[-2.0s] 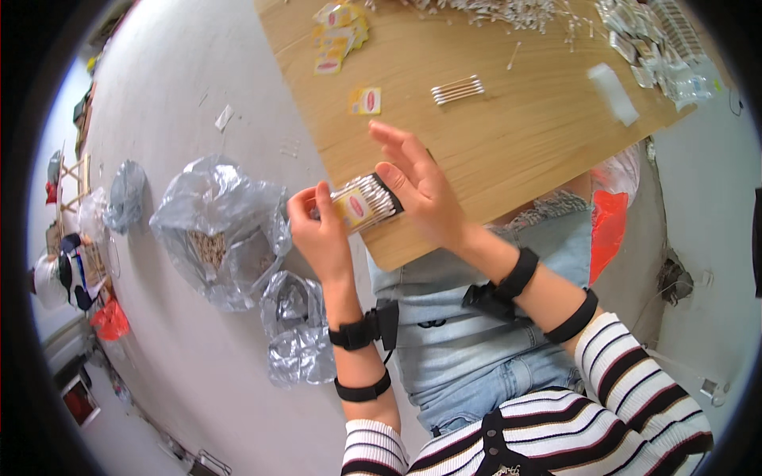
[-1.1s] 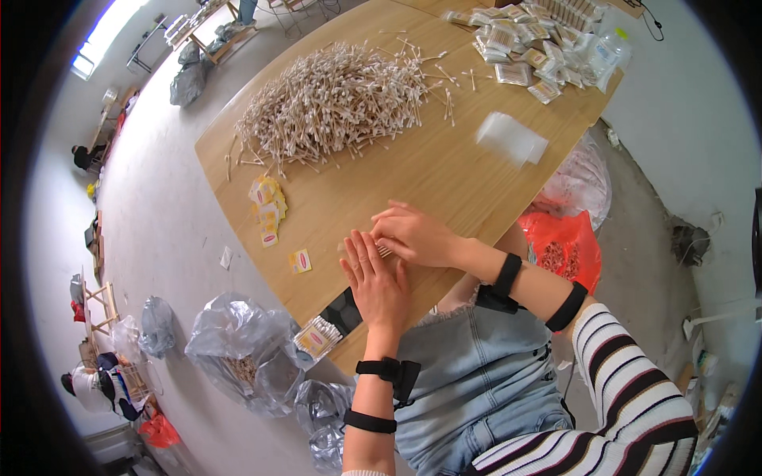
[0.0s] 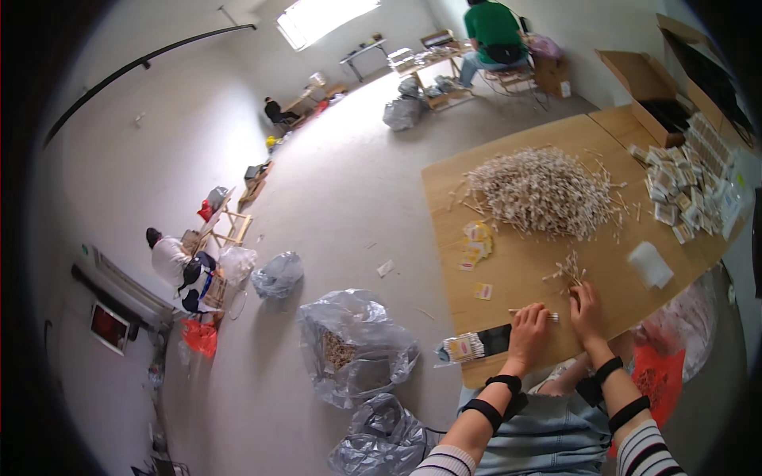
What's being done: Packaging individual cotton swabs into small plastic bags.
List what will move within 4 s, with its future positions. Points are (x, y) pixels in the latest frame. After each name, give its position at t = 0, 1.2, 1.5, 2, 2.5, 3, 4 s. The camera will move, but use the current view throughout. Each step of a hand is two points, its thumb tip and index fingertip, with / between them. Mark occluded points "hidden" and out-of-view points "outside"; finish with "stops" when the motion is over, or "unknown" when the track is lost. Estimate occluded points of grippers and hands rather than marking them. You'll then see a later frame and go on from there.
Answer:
left hand: (547, 320)/(545, 312) (553, 322)/(552, 311) (552, 320)/(550, 311) (551, 320)/(549, 313) (551, 320)/(550, 315) (554, 326)/(552, 319) (552, 335)/(552, 332)
right hand: (573, 300)/(573, 290) (580, 293)/(583, 274) (569, 299)/(570, 278) (569, 299)/(566, 281) (568, 299)/(567, 285) (578, 289)/(580, 283) (587, 291)/(590, 280)

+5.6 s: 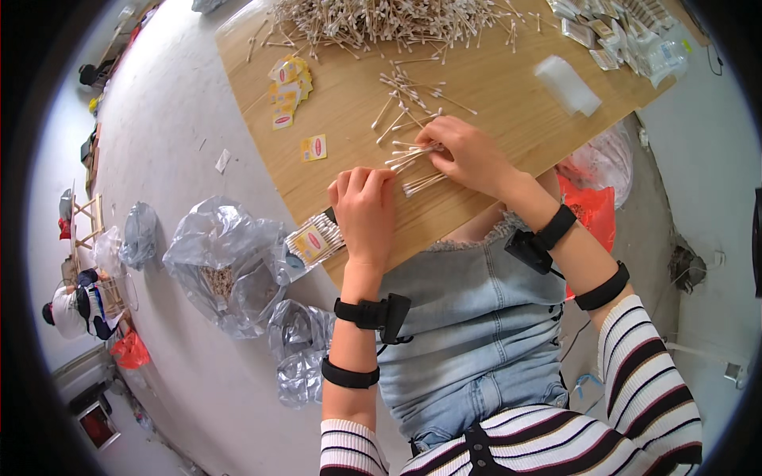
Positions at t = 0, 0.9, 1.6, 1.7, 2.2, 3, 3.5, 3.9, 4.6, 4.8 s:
bunch of cotton swabs: (417, 165) (417, 171) (420, 177) (421, 178) (417, 167) (412, 163) (416, 167) (414, 170) (418, 150) (417, 157)
left hand: (389, 180)/(389, 177) (471, 192)/(411, 153) (464, 204)/(405, 159) (464, 205)/(405, 160) (459, 190)/(396, 150) unknown
right hand: (431, 151)/(425, 143) (436, 152)/(409, 140) (447, 132)/(445, 131) (429, 139)/(424, 135) (444, 129)/(433, 123) (434, 172)/(434, 167) (521, 189)/(524, 186) (582, 215)/(579, 210) (447, 150)/(440, 139) (448, 157)/(438, 151)

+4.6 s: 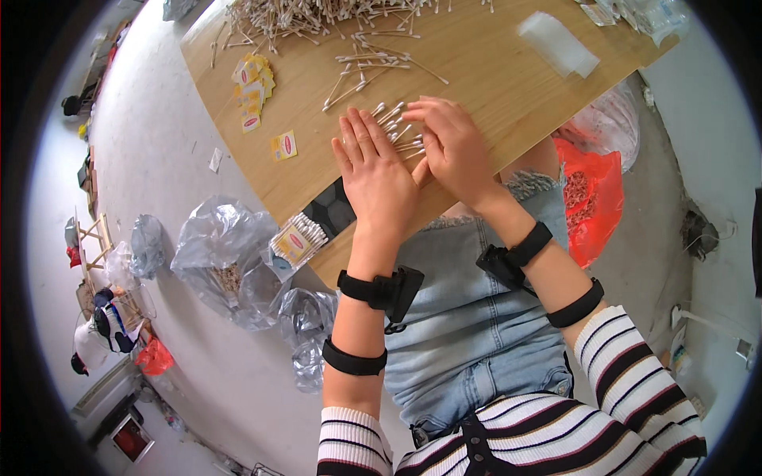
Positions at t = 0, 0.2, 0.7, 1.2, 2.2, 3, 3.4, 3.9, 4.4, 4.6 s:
bunch of cotton swabs: (393, 131) (393, 138) (403, 162) (399, 155) (383, 167) (383, 167) (383, 167) (392, 161) hidden hidden
left hand: (427, 152)/(361, 114) (437, 165)/(367, 128) (456, 196)/(381, 149) (450, 184)/(376, 142) (328, 188)/(312, 164) (312, 189)/(305, 157) (400, 168)/(324, 145) (441, 177)/(374, 141) unknown
right hand: (424, 128)/(414, 117) (426, 134)/(415, 129) (443, 127)/(425, 124) (438, 129)/(426, 128) (424, 121)/(419, 102) (439, 103)/(410, 92) (454, 103)/(425, 89) (435, 140)/(427, 153) (436, 153)/(433, 161) (433, 154)/(432, 162)

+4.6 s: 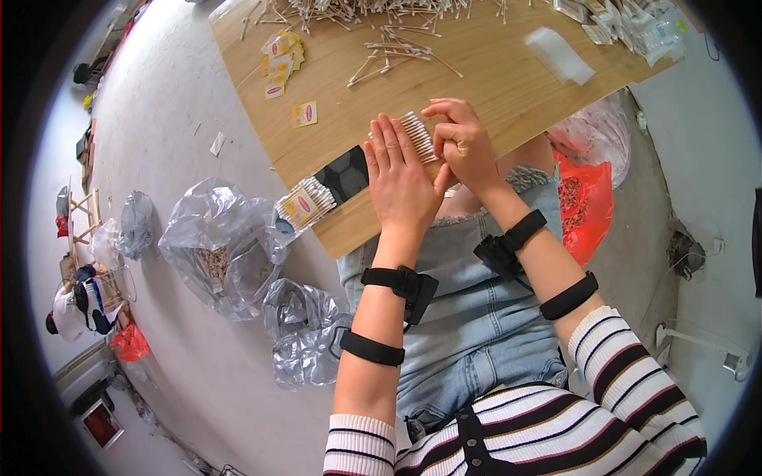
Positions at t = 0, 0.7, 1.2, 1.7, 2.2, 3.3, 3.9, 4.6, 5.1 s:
bunch of cotton swabs: hidden hidden hidden hidden (409, 140) (410, 142) (404, 159) (350, 174) (351, 171)
right hand: (443, 141)/(442, 147) (445, 132)/(438, 137) (449, 128)/(436, 129) (447, 127)/(434, 128) (444, 126)/(432, 126) (432, 124)/(425, 123) (397, 117)/(398, 88) (344, 150)/(329, 117) (342, 151)/(327, 124)

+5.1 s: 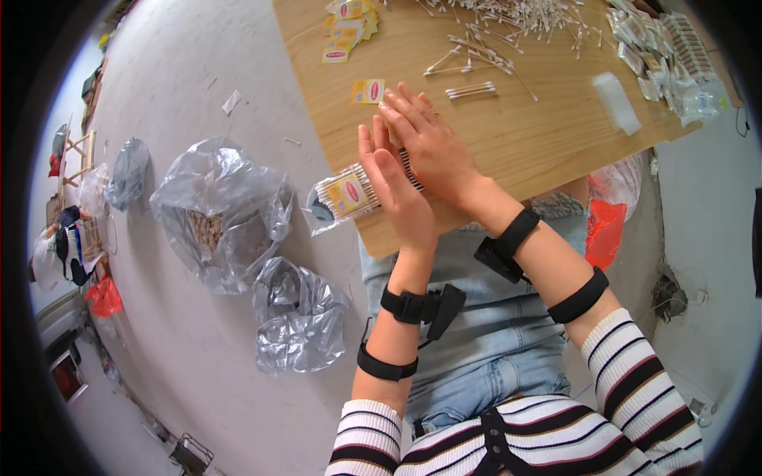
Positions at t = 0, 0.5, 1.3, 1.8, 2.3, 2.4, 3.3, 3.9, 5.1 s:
bunch of cotton swabs: (411, 168) (406, 171) (381, 181) hidden hidden hidden hidden hidden hidden
bunch of cotton swabs: (470, 89) (470, 89) (470, 89) (470, 89) (470, 89) (470, 89) (468, 65) (470, 114) (472, 128)
left hand: (371, 153)/(365, 124) (292, 170)/(270, 167) (322, 160)/(340, 172) (322, 159)/(335, 180) (297, 172)/(321, 200) (308, 169)/(325, 200) (433, 82)/(429, 54) (415, 157)/(420, 148) (486, 154)/(444, 104)
right hand: (394, 141)/(383, 108) (401, 131)/(385, 99) (375, 140)/(358, 110) (344, 162)/(327, 132) (397, 140)/(373, 123) (372, 149)/(358, 128) (461, 72)/(470, 41) (470, 136)/(462, 121) (487, 133)/(473, 102)

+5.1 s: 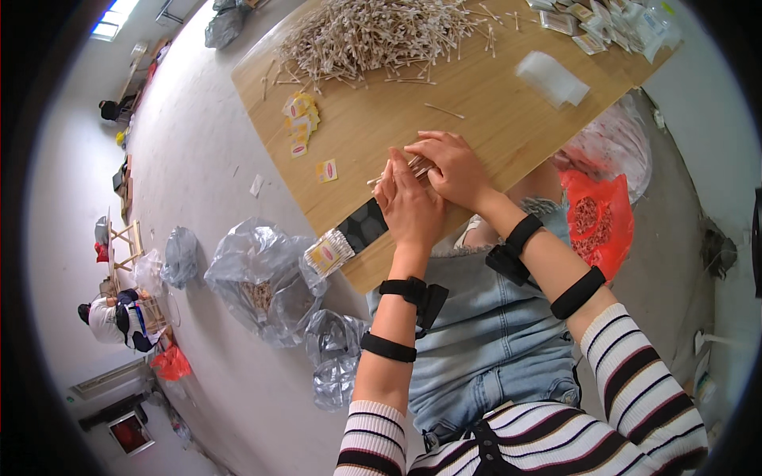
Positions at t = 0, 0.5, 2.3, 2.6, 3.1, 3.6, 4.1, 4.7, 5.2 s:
bunch of cotton swabs: (411, 170) (409, 172) (406, 192) (406, 192) (406, 192) (408, 190) (413, 201) (412, 187) (419, 198)
left hand: (443, 183)/(393, 155) (445, 190)/(392, 164) (429, 204)/(376, 179) (338, 212)/(328, 193) (340, 212)/(335, 189) (431, 197)/(379, 166) (449, 239)/(388, 182) (456, 214)/(395, 168) (466, 225)/(406, 184)
right hand: (434, 166)/(410, 145) (427, 163)/(424, 159) (439, 147)/(430, 142) (436, 145)/(432, 133) (423, 152)/(414, 139) (436, 144)/(430, 129) (429, 189)/(430, 152) (424, 156)/(423, 130) (422, 165)/(423, 144)

